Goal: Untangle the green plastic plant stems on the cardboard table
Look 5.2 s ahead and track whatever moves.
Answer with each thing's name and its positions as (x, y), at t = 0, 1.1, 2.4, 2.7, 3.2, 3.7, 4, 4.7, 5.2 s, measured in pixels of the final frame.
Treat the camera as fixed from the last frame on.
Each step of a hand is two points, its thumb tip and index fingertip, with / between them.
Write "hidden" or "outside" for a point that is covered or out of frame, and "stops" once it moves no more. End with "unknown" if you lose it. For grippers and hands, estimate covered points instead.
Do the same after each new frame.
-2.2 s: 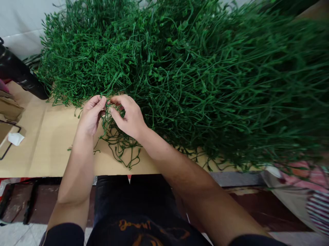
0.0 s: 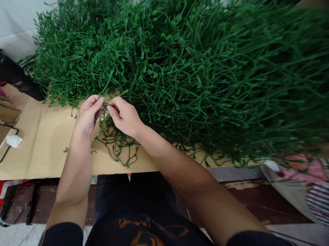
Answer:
branched green plastic stem: (103, 115) (85, 126) (108, 109) (110, 98) (110, 102) (111, 102) (112, 104) (112, 107) (109, 108)
left hand: (104, 96)/(101, 103) (77, 89)/(76, 104) (98, 87)/(103, 109) (97, 86)/(100, 110) (107, 98)/(111, 96) (111, 104)/(114, 107) (115, 101)/(114, 110) (113, 105)/(113, 110) (109, 103)/(109, 107)
right hand: (107, 108)/(108, 110) (87, 142)/(98, 145) (112, 101)/(126, 110) (121, 90)/(133, 101) (120, 99)/(119, 94) (116, 100)/(112, 99) (115, 99)/(117, 101) (116, 106)/(104, 96) (110, 106)/(110, 105)

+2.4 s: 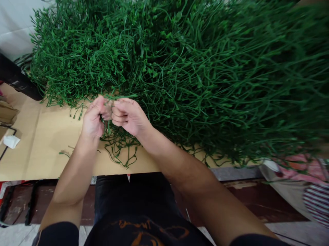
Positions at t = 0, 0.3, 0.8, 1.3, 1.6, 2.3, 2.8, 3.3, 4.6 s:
branched green plastic stem: (107, 109) (109, 97) (109, 102) (110, 102) (111, 104) (111, 107) (108, 108) (108, 109) (101, 104)
left hand: (97, 87)/(101, 109) (95, 86)/(99, 110) (106, 97)/(110, 96) (110, 104)/(113, 107) (113, 101)/(113, 110) (112, 105)/(112, 110) (108, 103)/(108, 107) (104, 103)/(107, 105) (91, 95)/(91, 104)
right hand: (111, 101)/(126, 110) (120, 89)/(133, 101) (119, 98)/(118, 94) (115, 100)/(111, 98) (114, 99)/(116, 101) (115, 106)/(103, 96) (109, 106)/(109, 105) (110, 105)/(110, 106) (106, 103)/(109, 101)

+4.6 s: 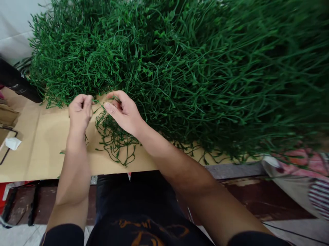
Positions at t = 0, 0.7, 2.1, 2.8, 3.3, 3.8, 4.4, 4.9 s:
branched green plastic stem: (99, 105) (104, 110) (75, 131) (56, 149) (35, 198) hidden hidden hidden
short curved green plastic sprig: (63, 152) (63, 152) (63, 152) (63, 152) (63, 152) (63, 152) (71, 160) hidden
left hand: (89, 96)/(90, 105) (107, 99)/(106, 106) (58, 88)/(64, 99) outside (9, 174)/(26, 173) (54, 184)/(58, 180) (63, 172)/(61, 169) (101, 139)/(101, 140)
right hand: (102, 104)/(106, 102) (100, 108)/(108, 110) (92, 143)/(97, 148) (119, 123)/(116, 108) (117, 164)/(112, 155) (118, 157)/(113, 150) (122, 154)/(118, 149) (124, 156)/(119, 146)

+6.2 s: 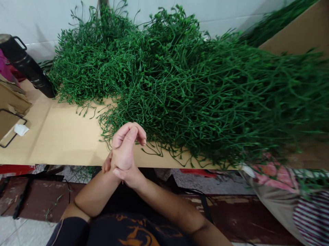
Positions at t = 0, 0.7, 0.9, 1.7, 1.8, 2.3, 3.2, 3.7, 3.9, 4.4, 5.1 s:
thin green plastic sprig: (94, 112) (94, 112) (94, 112) (94, 112) (94, 112) (91, 117) (91, 122) (84, 119) (85, 117) (92, 114) (101, 115)
left hand: (134, 127)/(143, 140) (132, 122)/(133, 136) (125, 121)/(124, 131) (134, 122)/(134, 129) (124, 122)/(121, 123) (88, 111)/(87, 110) (89, 106)/(89, 106) (74, 104)/(74, 107) (76, 104)/(77, 107) (94, 111)/(91, 110) (101, 115)/(101, 115)
right hand: (114, 171)/(109, 162) (111, 176)/(102, 163) (112, 181)/(99, 167) (91, 175)/(94, 160) (92, 178)/(94, 165) (100, 180)/(101, 179) (107, 139)/(107, 136) (87, 126)/(88, 122) (90, 123)/(92, 125) (134, 91)/(138, 87) (105, 117)/(105, 118)

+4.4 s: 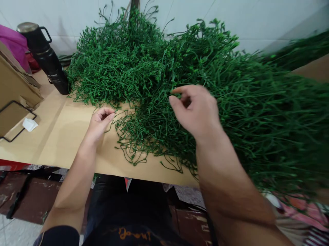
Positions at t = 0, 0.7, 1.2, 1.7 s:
thin green plastic sprig: (114, 118) (124, 119) (124, 118) (127, 119)
left hand: (118, 115)/(113, 113) (126, 121)/(124, 120) (124, 119)/(123, 121) (126, 121)/(126, 122)
right hand: (166, 100)/(170, 96) (128, 123)/(127, 124) (168, 113)/(169, 111) (151, 114)/(149, 118)

